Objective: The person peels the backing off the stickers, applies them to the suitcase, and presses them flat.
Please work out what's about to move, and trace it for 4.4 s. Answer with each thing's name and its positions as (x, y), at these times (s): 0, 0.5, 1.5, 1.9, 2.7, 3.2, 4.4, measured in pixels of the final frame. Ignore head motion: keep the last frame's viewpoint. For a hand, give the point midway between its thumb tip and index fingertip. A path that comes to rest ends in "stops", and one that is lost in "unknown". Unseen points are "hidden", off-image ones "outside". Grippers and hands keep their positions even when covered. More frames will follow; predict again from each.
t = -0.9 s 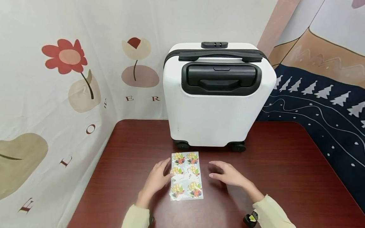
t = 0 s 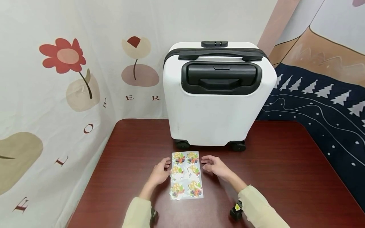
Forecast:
white sticker backing sheet: (186, 175) (186, 175) (189, 179) (190, 177) (192, 177) (193, 179) (194, 180)
colorful fruit sticker: (179, 158) (179, 158) (181, 160) (182, 160) (185, 160) (189, 162) (191, 164)
colorful fruit sticker: (193, 158) (193, 158) (196, 161) (199, 160) (201, 160) (203, 161) (203, 166)
left hand: (165, 165) (166, 166) (168, 167) (169, 163) (172, 165) (176, 166) (178, 168)
right hand: (197, 163) (196, 163) (198, 164) (202, 163) (205, 161) (197, 157) (191, 161)

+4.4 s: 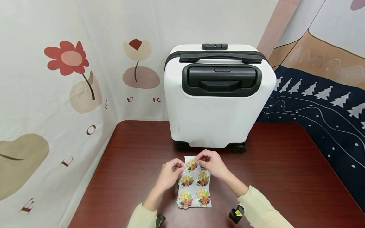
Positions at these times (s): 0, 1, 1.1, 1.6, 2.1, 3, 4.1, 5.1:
white sticker backing sheet: (195, 181) (181, 182) stops
colorful fruit sticker: (192, 165) (200, 163) (200, 163) (199, 164) (197, 165) (195, 166) (193, 165) (191, 153)
colorful fruit sticker: (204, 167) (188, 164) stops
left hand: (179, 168) (162, 168) (160, 168) (160, 167) (177, 165) (182, 167) (180, 166) (178, 154)
right hand: (191, 162) (199, 162) (200, 162) (200, 162) (197, 163) (195, 165) (195, 166) (193, 153)

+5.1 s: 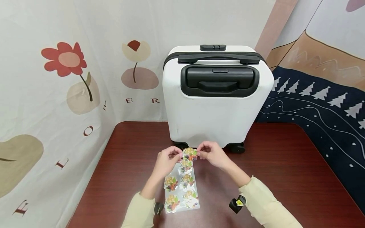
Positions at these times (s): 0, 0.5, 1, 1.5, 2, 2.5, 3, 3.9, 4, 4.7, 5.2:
colorful fruit sticker: (190, 154) (187, 138) (185, 120) (184, 111) (184, 106) stops
left hand: (177, 155) (175, 137) (172, 120) (171, 110) (170, 106) (170, 105) (171, 105) (171, 106) (171, 105) (168, 105) (173, 109)
right hand: (192, 154) (190, 138) (189, 121) (188, 111) (187, 106) stops

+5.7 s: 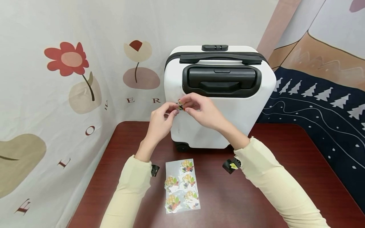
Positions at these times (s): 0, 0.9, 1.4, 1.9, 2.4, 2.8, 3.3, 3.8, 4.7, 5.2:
left hand: (172, 109) (172, 109) (172, 109) (173, 109) (174, 110) (174, 110) (174, 109) (174, 109) (174, 111) (171, 125)
right hand: (177, 106) (180, 108) (185, 112) (185, 106) (188, 111) (185, 108) (183, 111) (184, 109) (188, 112) (192, 129)

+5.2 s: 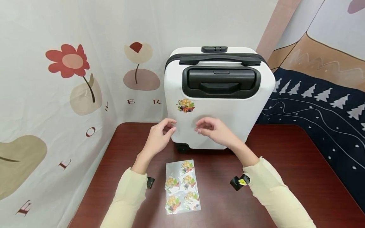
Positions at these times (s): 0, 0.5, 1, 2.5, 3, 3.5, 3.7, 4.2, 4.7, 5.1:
left hand: (171, 126) (168, 148) (162, 164) (161, 171) (160, 169) (160, 167) (160, 166) (162, 164) stops
right hand: (192, 130) (192, 156) (193, 168) (190, 169) (190, 170) (190, 169) (191, 168) (194, 163) stops

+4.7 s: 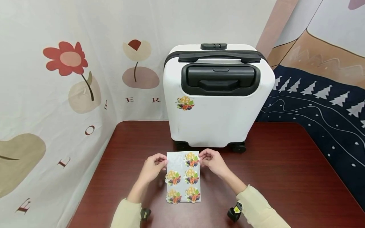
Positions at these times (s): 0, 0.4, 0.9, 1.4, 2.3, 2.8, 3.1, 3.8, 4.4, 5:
left hand: (162, 162) (162, 161) (162, 162) (163, 163) (162, 162) (160, 161) (159, 162) (156, 161) (158, 160) (177, 165)

